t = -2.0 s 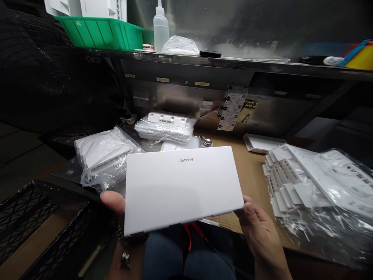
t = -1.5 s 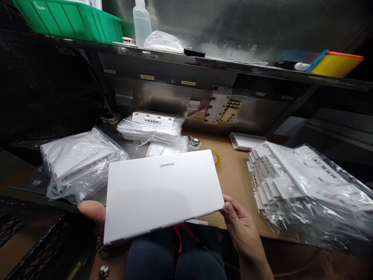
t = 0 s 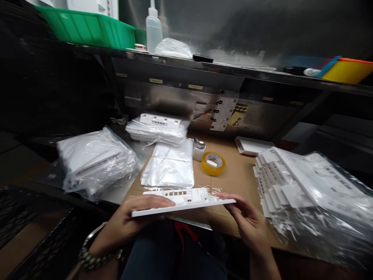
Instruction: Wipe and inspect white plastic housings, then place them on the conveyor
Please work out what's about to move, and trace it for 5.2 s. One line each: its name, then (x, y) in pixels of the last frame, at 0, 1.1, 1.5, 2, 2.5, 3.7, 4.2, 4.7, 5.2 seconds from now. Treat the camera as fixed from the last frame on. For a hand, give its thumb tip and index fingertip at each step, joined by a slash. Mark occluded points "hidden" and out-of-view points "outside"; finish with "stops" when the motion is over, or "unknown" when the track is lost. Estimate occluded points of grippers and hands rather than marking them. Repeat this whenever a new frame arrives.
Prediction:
white plastic router housing: (182, 202) (159, 194) (162, 185) (166, 185) (165, 184) (169, 188) (164, 187) (151, 184) (153, 181)
small white wiping pad: hidden hidden (206, 151) (170, 190) (185, 177) (236, 159) (215, 146) (202, 141) (206, 136)
left hand: (162, 214)/(172, 209) (146, 207)/(152, 196) (150, 202)/(157, 191) (157, 206)/(166, 196) (156, 205)/(167, 195) (156, 203)/(163, 196) (152, 201)/(157, 193) (141, 199)/(141, 189) (145, 198)/(148, 188)
right hand: (228, 205)/(224, 198) (207, 159)/(211, 161) (205, 156)/(204, 152) (178, 193)/(175, 187) (185, 184)/(183, 180) (233, 162)/(235, 160) (214, 149)/(214, 147) (204, 141)/(202, 144) (204, 137)/(204, 138)

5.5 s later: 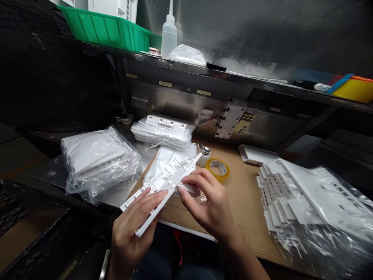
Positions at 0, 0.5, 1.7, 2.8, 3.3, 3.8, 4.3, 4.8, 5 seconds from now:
white plastic router housing: (164, 187) (165, 191) (169, 192) (192, 187) (182, 188) (180, 186) (176, 187) (157, 196) (154, 202)
small white wiping pad: (181, 185) (182, 188) (222, 159) (250, 189) (196, 215) (158, 235) (166, 232) (216, 206) (228, 195)
left hand: (158, 209)/(165, 199) (158, 214)/(168, 204) (157, 211)/(165, 203) (164, 178)/(183, 175) (167, 177)/(171, 166) (169, 180)/(165, 164) (155, 183)/(160, 172) (126, 188)/(133, 183) (121, 197)/(128, 180)
right hand: (185, 187)/(185, 184) (186, 189)/(184, 186) (222, 164)/(222, 162) (251, 188)/(250, 184) (199, 215)/(198, 208) (169, 233)/(165, 231) (179, 227)/(177, 222) (218, 209)/(216, 205) (229, 198)/(227, 195)

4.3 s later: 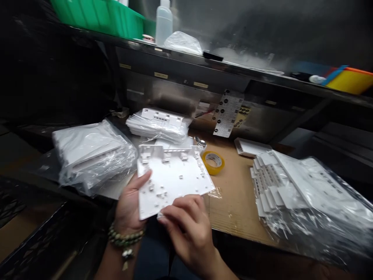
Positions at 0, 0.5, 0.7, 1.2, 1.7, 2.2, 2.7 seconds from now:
white plastic router housing: (173, 177) (153, 187) (151, 193) (164, 208) (179, 202) (175, 197) (12, 251)
small white wiping pad: (161, 216) (208, 193) (219, 184) (214, 172) (179, 164) (201, 146) (208, 155)
left hand: (151, 173)/(156, 163) (123, 179)/(129, 175) (118, 187)/(124, 172) (132, 206)/(128, 180) (179, 189)/(170, 168) (153, 196)/(151, 171) (35, 268)/(31, 257)
right hand: (174, 212)/(172, 208) (212, 196)/(210, 193) (223, 186)/(221, 184) (220, 174)/(219, 170) (181, 167)/(181, 164) (196, 149)/(200, 146) (204, 156)/(209, 158)

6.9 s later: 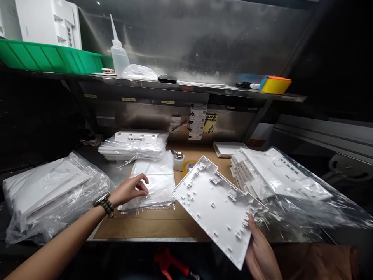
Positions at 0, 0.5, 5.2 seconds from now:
white plastic router housing: (217, 210) (202, 212) hidden
left hand: (148, 194)/(147, 185) (145, 184)/(147, 185) unknown
right hand: (247, 214)/(236, 208) (228, 208)/(217, 207) outside

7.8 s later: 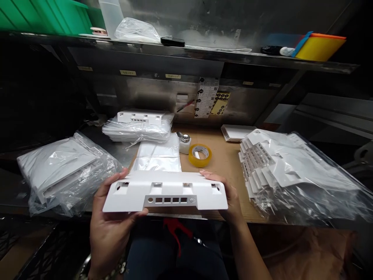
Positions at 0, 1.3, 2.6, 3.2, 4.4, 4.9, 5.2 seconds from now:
white plastic router housing: (166, 193) (179, 193) (170, 198) (172, 199) (151, 188) (143, 192) (147, 192)
small white wiping pad: (198, 155) (198, 155) (198, 155) (198, 155) (196, 152) (195, 145) (192, 136)
left hand: (148, 203)/(118, 174) (112, 188)/(152, 174) (142, 196)/(142, 185) (149, 210)/(153, 204) (122, 195)/(136, 181) (115, 200)/(127, 190) (121, 199)/(134, 191)
right hand: (208, 190)/(206, 178) (233, 196)/(231, 178) (222, 202)/(220, 186) (217, 197)/(215, 185) (198, 152)/(198, 151) (198, 144)/(196, 140) (190, 138)/(193, 135)

